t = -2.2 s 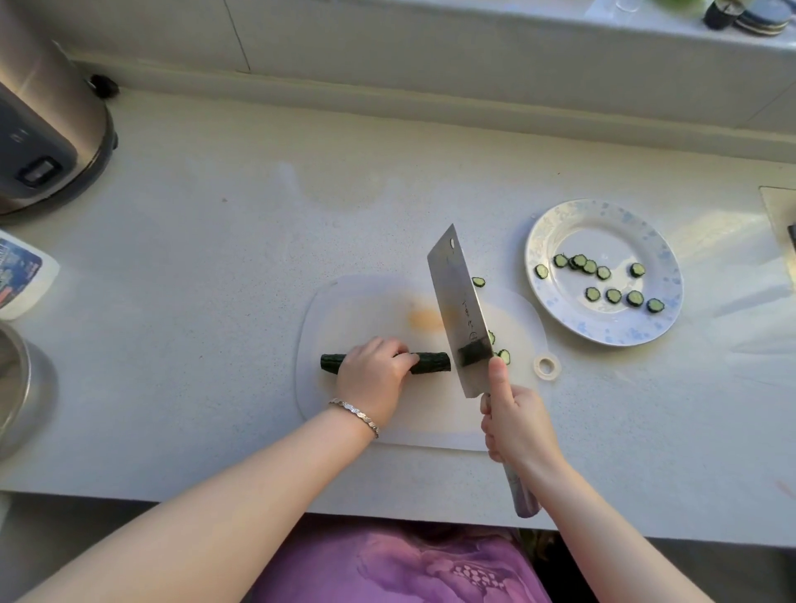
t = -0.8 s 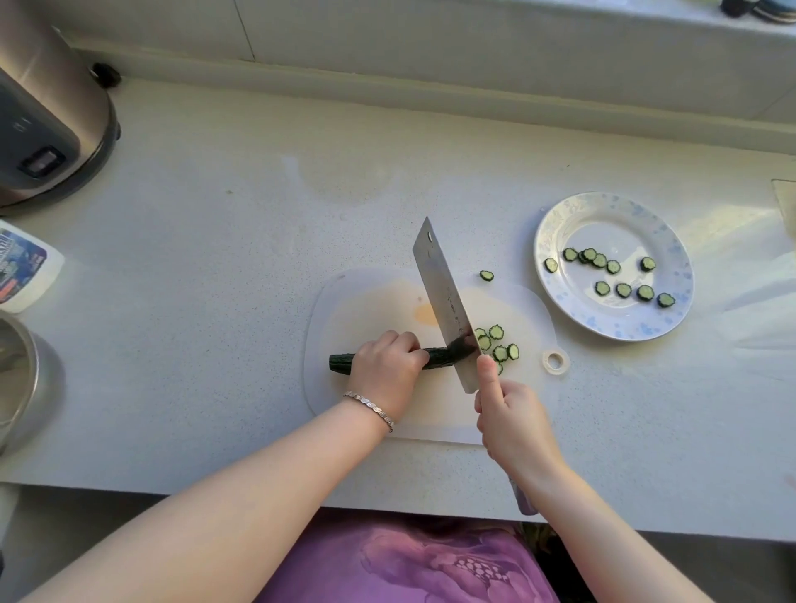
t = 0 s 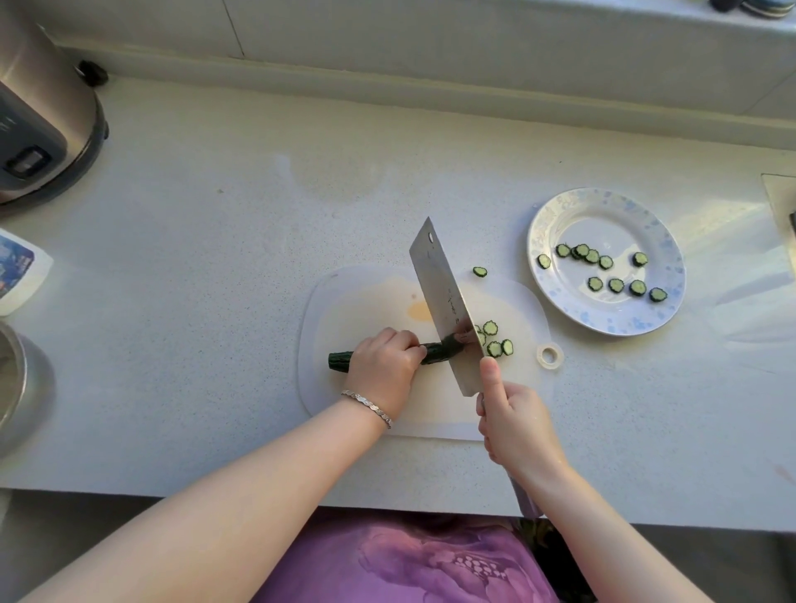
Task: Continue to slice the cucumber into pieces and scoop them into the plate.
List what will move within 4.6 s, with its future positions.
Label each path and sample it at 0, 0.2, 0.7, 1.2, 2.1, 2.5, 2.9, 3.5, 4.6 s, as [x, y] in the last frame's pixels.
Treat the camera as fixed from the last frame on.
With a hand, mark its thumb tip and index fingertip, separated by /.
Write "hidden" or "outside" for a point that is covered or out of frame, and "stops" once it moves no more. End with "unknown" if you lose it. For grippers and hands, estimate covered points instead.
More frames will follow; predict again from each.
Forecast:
steel cleaver: [449, 311] [450, 310] [458, 309] [451, 310] [440, 310] [454, 306] [432, 312] [454, 304] [433, 309]
left hand: [415, 359]/[419, 369] [414, 358]/[418, 370] [398, 377]/[420, 363] [401, 376]/[417, 369] [397, 389]/[416, 371] [402, 383]/[417, 378] [398, 384]/[414, 368] [392, 394]/[408, 370] [388, 393]/[407, 373]
right hand: [482, 355]/[490, 414] [481, 356]/[489, 414] [484, 347]/[482, 401] [484, 354]/[493, 412] [473, 349]/[481, 405] [485, 350]/[498, 406] [460, 350]/[470, 404] [486, 348]/[499, 406] [460, 347]/[467, 400]

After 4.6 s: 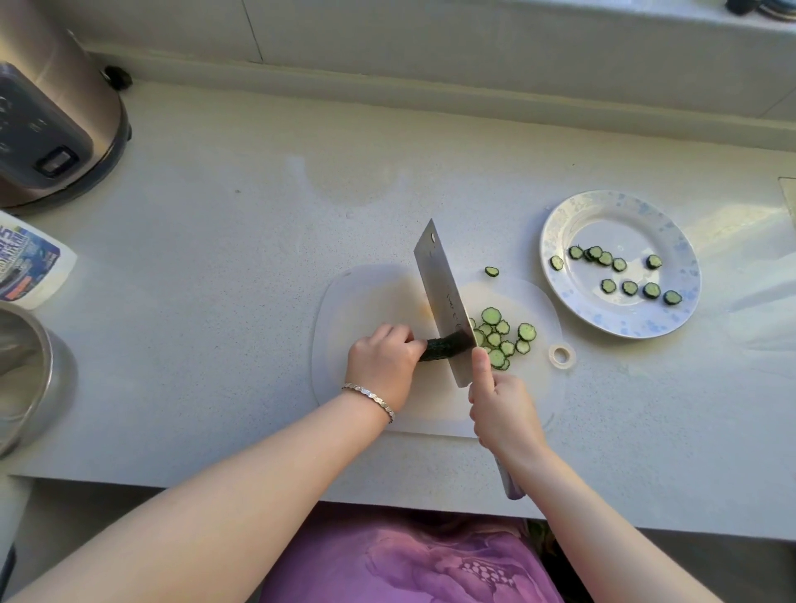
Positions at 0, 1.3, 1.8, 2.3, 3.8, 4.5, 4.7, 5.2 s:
steel cleaver: [446, 308] [448, 306] [460, 308] [442, 311] [453, 309] [453, 314] [445, 318] [482, 287]
bunch of cucumber slices: hidden hidden hidden hidden hidden [484, 328] [470, 333] [512, 311]
left hand: [399, 391]/[419, 372] [395, 393]/[411, 373] [395, 393]/[414, 374] [401, 381]/[413, 363] [407, 390]/[424, 372] [400, 388]/[418, 376] [401, 399]/[416, 378] [425, 342]/[426, 328]
right hand: [473, 346]/[479, 399] [481, 348]/[488, 406] [493, 349]/[499, 405] [469, 347]/[473, 403] [485, 352]/[490, 412] [487, 355]/[496, 413] [473, 357]/[478, 412] [518, 335]/[520, 404]

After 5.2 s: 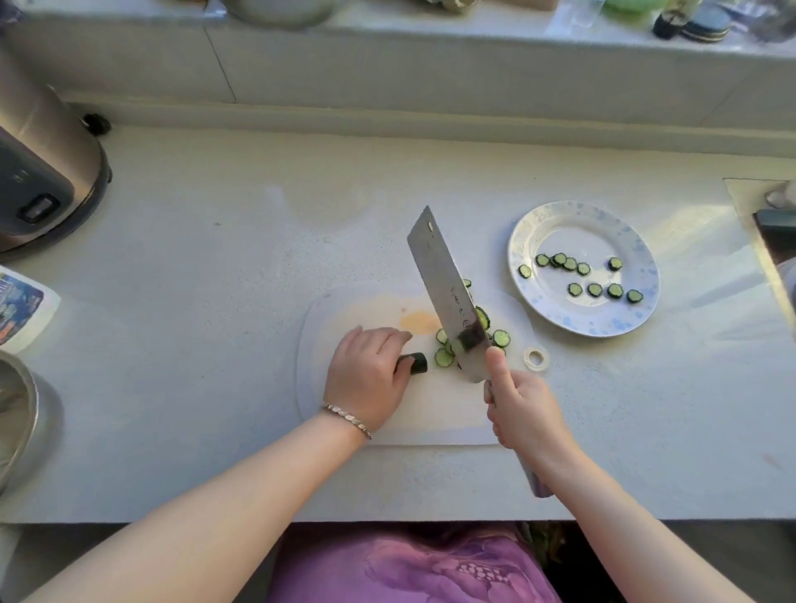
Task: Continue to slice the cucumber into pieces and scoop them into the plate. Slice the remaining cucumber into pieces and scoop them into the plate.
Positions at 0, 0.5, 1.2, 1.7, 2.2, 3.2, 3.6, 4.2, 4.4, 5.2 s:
steel cleaver: [451, 298] [547, 280] [581, 299] [571, 295] [570, 305] [494, 284] [446, 309] [432, 329] [434, 323] [425, 320]
bunch of cucumber slices: [483, 318] [567, 297] [618, 294] [612, 284] [595, 269] [565, 266] stops
left hand: [404, 354]/[405, 340] [577, 310]/[572, 227] [627, 277]/[629, 215] [646, 295]/[643, 225] [638, 273]/[626, 220] [405, 360]/[398, 323] [396, 364]/[395, 350] [392, 361]/[394, 354] stops
right hand: [487, 341]/[496, 406] [597, 318]/[639, 324] [671, 340]/[697, 315] [653, 330]/[678, 295] [669, 352]/[686, 325] [525, 314]/[528, 365] [483, 340]/[484, 398] [464, 354]/[474, 406] [464, 360]/[475, 410] [452, 355]/[461, 407]

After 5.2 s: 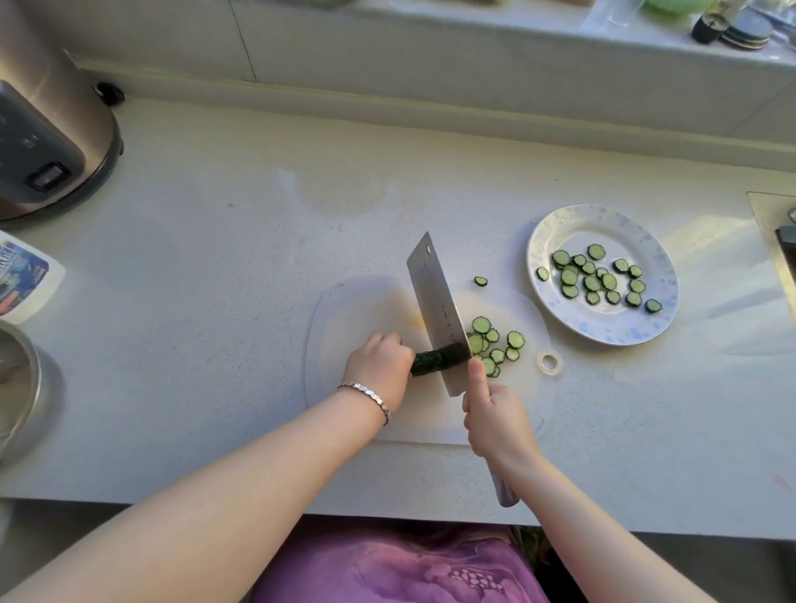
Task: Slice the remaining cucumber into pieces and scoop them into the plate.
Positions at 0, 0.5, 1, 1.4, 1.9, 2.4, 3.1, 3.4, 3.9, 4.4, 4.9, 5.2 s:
steel cleaver: [442, 318] [439, 318] [451, 316] [430, 322] [441, 319] [447, 323] [432, 326] [450, 315] [438, 316] [441, 325] [427, 319] [417, 323]
left hand: [401, 356]/[403, 350] [399, 357]/[404, 348] [398, 357]/[402, 349] [395, 358]/[405, 349] [400, 355]/[405, 346] [403, 360]/[401, 348] [399, 362]/[404, 353] [401, 355]/[407, 343] [398, 356]/[402, 346] [389, 403]/[396, 388] [400, 358]/[403, 348] [397, 359]/[407, 347]
right hand: [468, 356]/[474, 410] [470, 360]/[477, 412] [484, 357]/[491, 413] [457, 359]/[467, 411] [475, 360]/[488, 415] [477, 365]/[484, 419] [461, 363]/[464, 418] [483, 357]/[490, 415] [472, 359]/[484, 418] [472, 361]/[477, 416] [459, 361]/[472, 417] [448, 364]/[461, 417]

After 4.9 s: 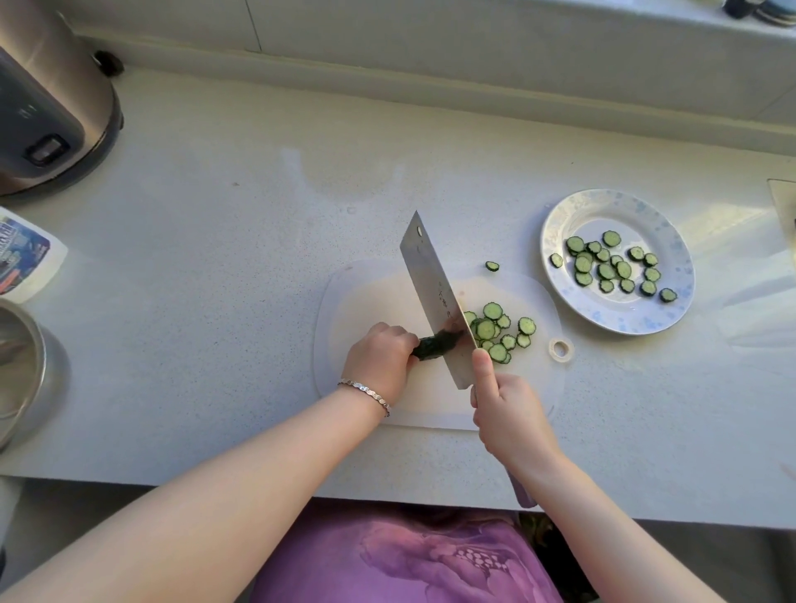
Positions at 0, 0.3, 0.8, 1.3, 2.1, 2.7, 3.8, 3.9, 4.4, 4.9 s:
bunch of cucumber slices: hidden hidden hidden hidden hidden hidden [480, 324] [476, 324] [490, 322] [463, 328]
right hand: [473, 348]/[485, 405] [461, 351]/[473, 404] [486, 346]/[498, 403] [473, 348]/[484, 402] [471, 351]/[482, 405] [466, 344]/[474, 397] [482, 343]/[494, 398] [479, 343]/[490, 397] [490, 339]/[494, 395] [464, 343]/[472, 395]

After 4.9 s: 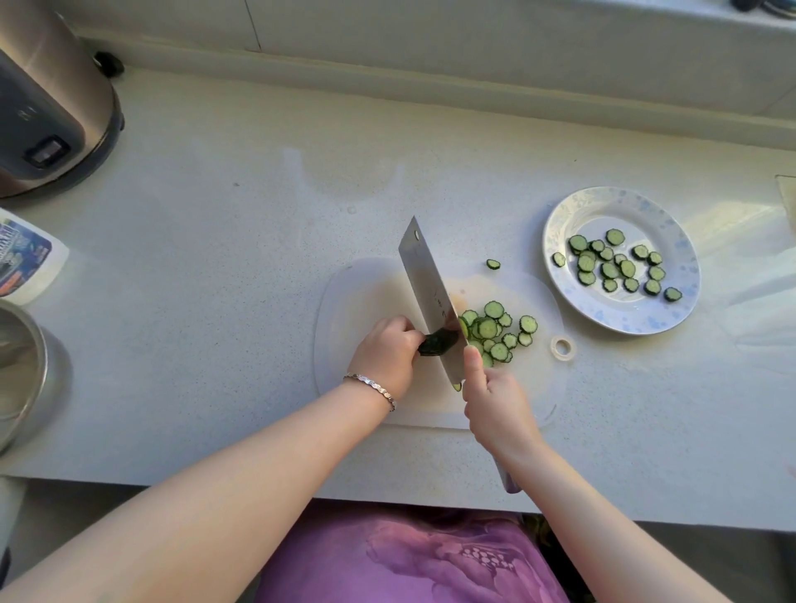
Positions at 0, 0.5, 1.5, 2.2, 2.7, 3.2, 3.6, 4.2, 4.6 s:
steel cleaver: [433, 306] [488, 255] [665, 254] [645, 291] [640, 274] [508, 274] [453, 296] [432, 309] [448, 290]
bunch of cucumber slices: [464, 328] [515, 295] [649, 276] [632, 272] [610, 259] stops
left hand: [406, 338]/[417, 329] [427, 307]/[432, 283] [684, 299]/[690, 233] [688, 280]/[689, 222] [710, 205]/[697, 210] [413, 346]/[412, 314] [411, 346]/[412, 333] [408, 345]/[416, 333] [403, 345]/[413, 331]
right hand: [464, 344]/[473, 396] [527, 314]/[553, 369] [704, 294]/[768, 305] [691, 314]/[738, 320] [672, 307]/[718, 339] [542, 312]/[546, 363] [487, 336]/[497, 391] [464, 342]/[476, 397] [483, 330]/[489, 388]

